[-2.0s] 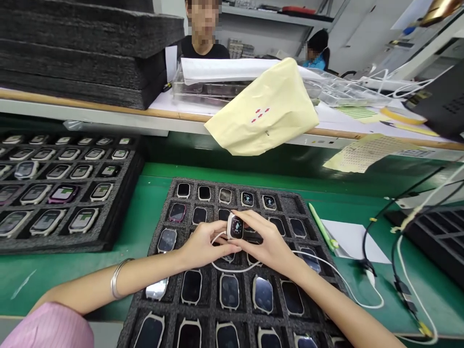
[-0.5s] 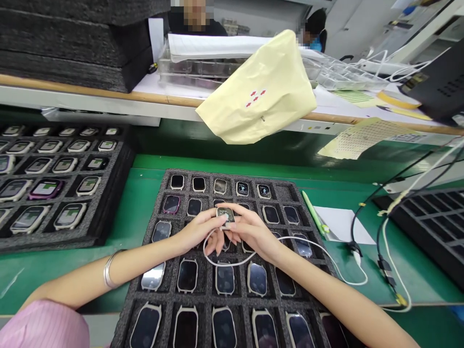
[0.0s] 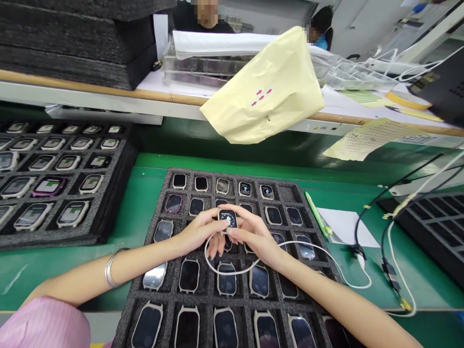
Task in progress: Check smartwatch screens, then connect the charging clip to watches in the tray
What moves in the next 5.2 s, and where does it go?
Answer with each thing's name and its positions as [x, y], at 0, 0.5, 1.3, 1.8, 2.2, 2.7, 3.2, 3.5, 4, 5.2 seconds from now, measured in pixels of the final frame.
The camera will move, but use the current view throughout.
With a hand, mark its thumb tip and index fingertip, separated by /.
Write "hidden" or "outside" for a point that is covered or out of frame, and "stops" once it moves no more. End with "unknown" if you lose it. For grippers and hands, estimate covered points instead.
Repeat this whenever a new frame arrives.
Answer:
black charging clip with white cable: hidden hidden hidden hidden hidden hidden [229, 218] [230, 216] [246, 221] hidden
silver smartwatch: [228, 219] [232, 220] [229, 221] [230, 225] [233, 229] [231, 223] [268, 194] [297, 197] [288, 196] [288, 196]
silver smartwatch: [294, 217] [294, 217] [294, 217] [294, 217] [294, 217] [294, 217] [294, 217] [294, 217] [301, 219] [238, 220]
left hand: [231, 220]/[231, 225] [239, 237]/[235, 225] [236, 231]/[236, 224] [233, 230]/[239, 230] [236, 237]/[239, 234] [234, 232]/[236, 228] [235, 222]/[228, 227] [234, 218]/[229, 220] [255, 231]/[246, 233] [247, 227]/[245, 225]
right hand: [228, 230]/[220, 206] [234, 229]/[227, 206] [231, 230]/[222, 208] [240, 227]/[225, 207] [243, 239]/[227, 214] [233, 239]/[225, 208] [266, 204]/[265, 183] [292, 198]/[291, 185] [302, 228]/[294, 210] [238, 228]/[232, 211]

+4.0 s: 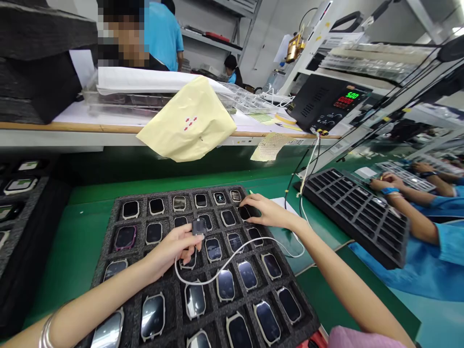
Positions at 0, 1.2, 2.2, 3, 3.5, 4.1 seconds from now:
black charging clip with white cable: [199, 228] hidden hidden [195, 236] [199, 238] [199, 240]
silver smartwatch: [245, 212] [191, 229] [191, 238] [223, 215] [246, 211] hidden
left hand: [206, 235]/[201, 239] [199, 234]/[200, 232] [202, 240]/[199, 242] [205, 242]/[208, 238] [209, 243]/[209, 238] [210, 254]/[207, 246]
right hand: [247, 219]/[239, 206] [194, 238]/[186, 222] [195, 248]/[189, 229] [223, 226]/[222, 208] [234, 219]/[229, 209] [228, 227]/[225, 212]

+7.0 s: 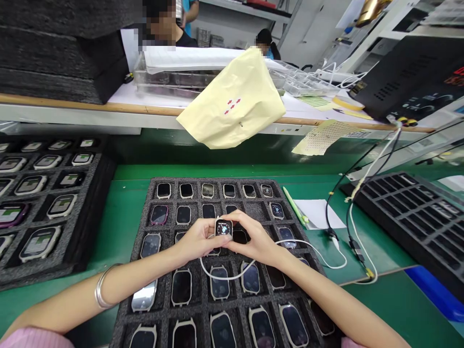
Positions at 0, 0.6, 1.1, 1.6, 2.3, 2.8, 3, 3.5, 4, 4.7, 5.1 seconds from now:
silver smartwatch: [224, 229] [224, 228] [225, 227] [258, 210] stops
silver smartwatch: [231, 209] [231, 209] [231, 209] [231, 209] [237, 210] [223, 221] [221, 223] [222, 227] [224, 226] [223, 230] [223, 230]
left hand: [239, 236]/[230, 236] [238, 238]/[231, 235] [235, 236]/[233, 232] [236, 237]/[235, 231] [236, 241]/[231, 229] [232, 227]/[227, 229] [232, 227]/[224, 233] [234, 230]/[223, 236] stops
right hand: [223, 241]/[221, 222] [225, 240]/[222, 220] [226, 237]/[221, 218] [260, 216]/[254, 200] [235, 217]/[233, 204] [223, 233]/[217, 214] [221, 235]/[217, 217] [222, 236]/[217, 218] [225, 239]/[218, 217] stops

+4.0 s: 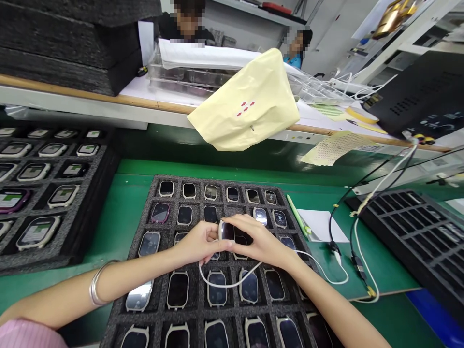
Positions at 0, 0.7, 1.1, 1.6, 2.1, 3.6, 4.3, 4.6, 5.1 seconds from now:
silver smartwatch: [227, 232] [226, 237] [226, 236] [225, 236] [225, 235] [230, 211] stops
silver smartwatch: [210, 214] [210, 214] [210, 214] [210, 214] [210, 214] [223, 216] [216, 232] [212, 234] [212, 236]
left hand: [235, 242]/[224, 245] [237, 242]/[224, 246] [238, 240]/[224, 245] [238, 241]/[225, 245] [237, 240]/[225, 244] [220, 251]/[219, 236] [224, 246]/[221, 241] [223, 239]/[217, 242] [224, 239]/[218, 242]
right hand: [226, 244]/[220, 221] [225, 246]/[219, 222] [225, 245]/[220, 222] [225, 246]/[219, 222] [225, 246]/[219, 221] [223, 224]/[219, 204] [217, 241]/[212, 222] [212, 242]/[211, 226] [211, 245]/[211, 227]

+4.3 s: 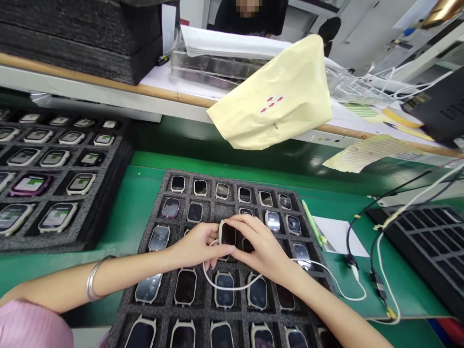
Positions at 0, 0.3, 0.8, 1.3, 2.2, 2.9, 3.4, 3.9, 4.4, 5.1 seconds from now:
black charging clip with white cable: hidden hidden hidden hidden hidden hidden hidden [219, 230] [204, 237] hidden
silver smartwatch: [228, 234] [225, 237] [224, 239] [225, 239] [226, 237] [227, 239] [228, 243] [233, 226] [220, 214] [243, 214]
silver smartwatch: [195, 212] [195, 212] [195, 212] [195, 212] [195, 212] [195, 212] [195, 212] [195, 212] [195, 212] [199, 232]
left hand: [235, 249]/[231, 243] [235, 243]/[228, 245] [237, 244]/[229, 245] [236, 246]/[230, 245] [234, 244]/[231, 240] [235, 248]/[234, 247] [235, 252]/[234, 249] [237, 249]/[232, 236] [211, 260]/[209, 250] [208, 254]/[207, 237]
right hand: [228, 243]/[224, 224] [223, 245]/[223, 227] [223, 247]/[223, 229] [223, 248]/[225, 230] [225, 245]/[224, 228] [233, 253]/[225, 229] [238, 252]/[228, 232] [231, 231]/[230, 211] [206, 218]/[205, 207] [202, 245]/[196, 224]

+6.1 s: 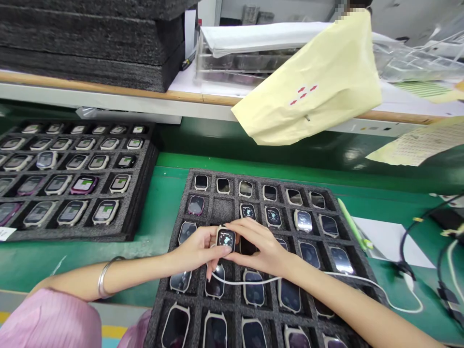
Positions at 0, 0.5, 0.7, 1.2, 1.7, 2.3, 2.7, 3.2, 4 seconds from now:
black charging clip with white cable: hidden hidden hidden hidden [219, 239] [209, 237] [204, 239] hidden hidden
silver smartwatch: [226, 240] [226, 238] [226, 240] [226, 237] [222, 206] hidden hidden hidden hidden
purple smartwatch: [196, 205] [196, 205] [196, 205] [196, 205] [196, 205] [210, 215] [211, 242] [208, 239] [208, 241]
left hand: [233, 248]/[232, 243] [232, 247]/[231, 242] [233, 246]/[232, 242] [235, 250]/[234, 241] [230, 260]/[227, 243] [215, 258]/[217, 239] [217, 266]/[221, 239] [216, 246]/[215, 246] [217, 246]/[215, 249]
right hand: [228, 253]/[223, 226] [228, 252]/[224, 226] [228, 251]/[224, 226] [230, 247]/[227, 227] [212, 211]/[210, 199] [209, 222]/[205, 209] [214, 251]/[207, 225] [215, 245]/[206, 228] [213, 247]/[206, 228]

